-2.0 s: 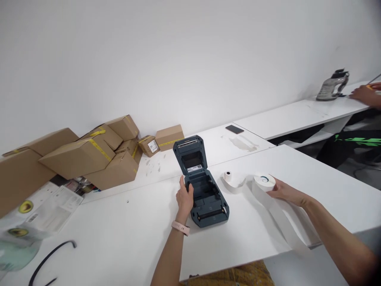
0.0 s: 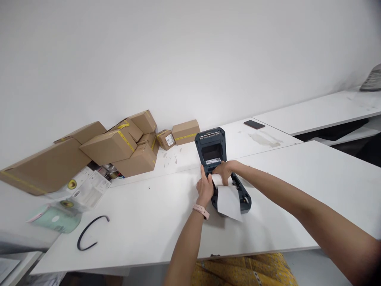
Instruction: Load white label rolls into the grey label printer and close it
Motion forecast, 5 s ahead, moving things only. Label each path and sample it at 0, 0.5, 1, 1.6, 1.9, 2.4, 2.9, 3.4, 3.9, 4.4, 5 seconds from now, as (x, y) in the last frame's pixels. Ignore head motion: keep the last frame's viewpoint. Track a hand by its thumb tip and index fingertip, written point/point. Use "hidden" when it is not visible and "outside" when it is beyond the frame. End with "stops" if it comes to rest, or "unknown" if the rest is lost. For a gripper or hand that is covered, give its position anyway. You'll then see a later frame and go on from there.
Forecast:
left hand: (209, 175)/(202, 166) (210, 175)/(201, 167) (211, 176)/(202, 170) (197, 144)/(199, 138) (210, 186)/(206, 172) (220, 194)/(208, 188) (220, 197)/(207, 194) (220, 197)/(211, 192) (220, 201)/(208, 190) (223, 203)/(212, 190) (217, 198)/(208, 188)
right hand: (228, 187)/(216, 178) (225, 188)/(215, 178) (223, 186)/(215, 175) (231, 131)/(218, 133) (245, 177)/(234, 167) (244, 188)/(243, 179) (244, 189)/(243, 182) (244, 189)/(242, 182) (251, 228)/(246, 219) (246, 221)/(237, 218) (238, 196)/(229, 189)

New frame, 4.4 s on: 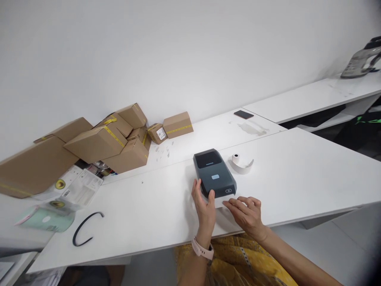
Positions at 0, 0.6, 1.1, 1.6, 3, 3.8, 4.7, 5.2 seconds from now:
left hand: (210, 190)/(201, 180) (205, 187)/(197, 178) (205, 185)/(197, 176) (200, 186)/(195, 177) (187, 157)/(186, 148) (193, 140)/(183, 131) (196, 167)/(191, 163) (198, 167)/(190, 159)
right hand: (232, 205)/(223, 203) (224, 183)/(215, 177) (214, 188)/(212, 179) (232, 173)/(229, 162) (219, 141)/(214, 135) (203, 115)/(205, 124) (212, 173)/(203, 164) (212, 172)/(202, 164)

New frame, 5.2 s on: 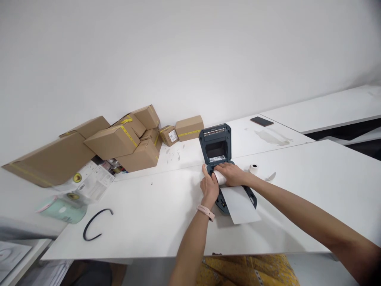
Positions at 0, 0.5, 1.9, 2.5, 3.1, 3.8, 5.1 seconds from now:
large white label roll: (223, 176) (230, 170) (302, 181) stops
small white label roll: (254, 169) (254, 169) (254, 169) (270, 169) (226, 179) (224, 179) (227, 177)
left hand: (212, 174)/(203, 165) (212, 174)/(201, 165) (213, 173)/(203, 164) (212, 173)/(203, 165) (213, 174)/(202, 165) (218, 174)/(204, 165) (238, 210)/(242, 212)
right hand: (227, 181)/(217, 171) (238, 173)/(223, 165) (275, 161)/(268, 157) (271, 175)/(263, 171) (225, 178)/(224, 178) (221, 174)/(224, 175) (248, 212)/(242, 211)

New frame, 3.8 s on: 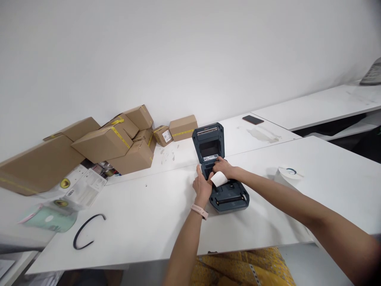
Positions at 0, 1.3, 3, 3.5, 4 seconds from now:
left hand: (211, 173)/(198, 165) (231, 209)/(235, 210) (217, 191)/(204, 184) (220, 193)/(210, 183) (223, 208)/(208, 193)
right hand: (215, 174)/(218, 174) (240, 210)/(235, 209) (242, 184)/(242, 176) (241, 186)/(237, 180) (248, 192)/(245, 179)

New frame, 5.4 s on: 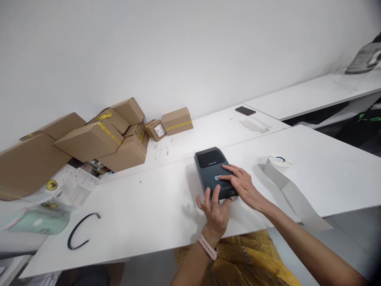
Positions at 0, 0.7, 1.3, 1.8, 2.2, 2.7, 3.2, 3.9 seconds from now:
small white label roll: hidden hidden hidden (210, 163) (210, 163) (206, 161) (210, 167) (216, 170)
left hand: (226, 199)/(231, 199) (229, 205)/(229, 198) (205, 191)/(198, 179) (196, 173)/(188, 162) (211, 184)/(203, 171) (211, 185)/(201, 172) (208, 185)/(220, 183) (201, 170)/(192, 159)
right hand: (231, 179)/(219, 178) (229, 183)/(218, 176) (233, 183)/(229, 166) (221, 133)/(211, 137) (207, 102)/(204, 117) (222, 145)/(217, 141) (213, 166)/(207, 163) (211, 167)/(213, 167)

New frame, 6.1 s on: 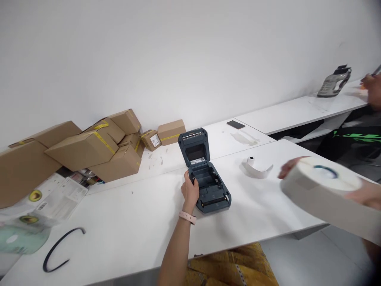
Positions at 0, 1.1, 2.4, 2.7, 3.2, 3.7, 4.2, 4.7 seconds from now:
left hand: (194, 180)/(188, 171) (193, 181)/(196, 175) (194, 180)/(194, 170) (196, 179)/(194, 168) (211, 224)/(216, 201) (218, 216)/(224, 206) (222, 221)/(228, 215) (191, 193)/(179, 188)

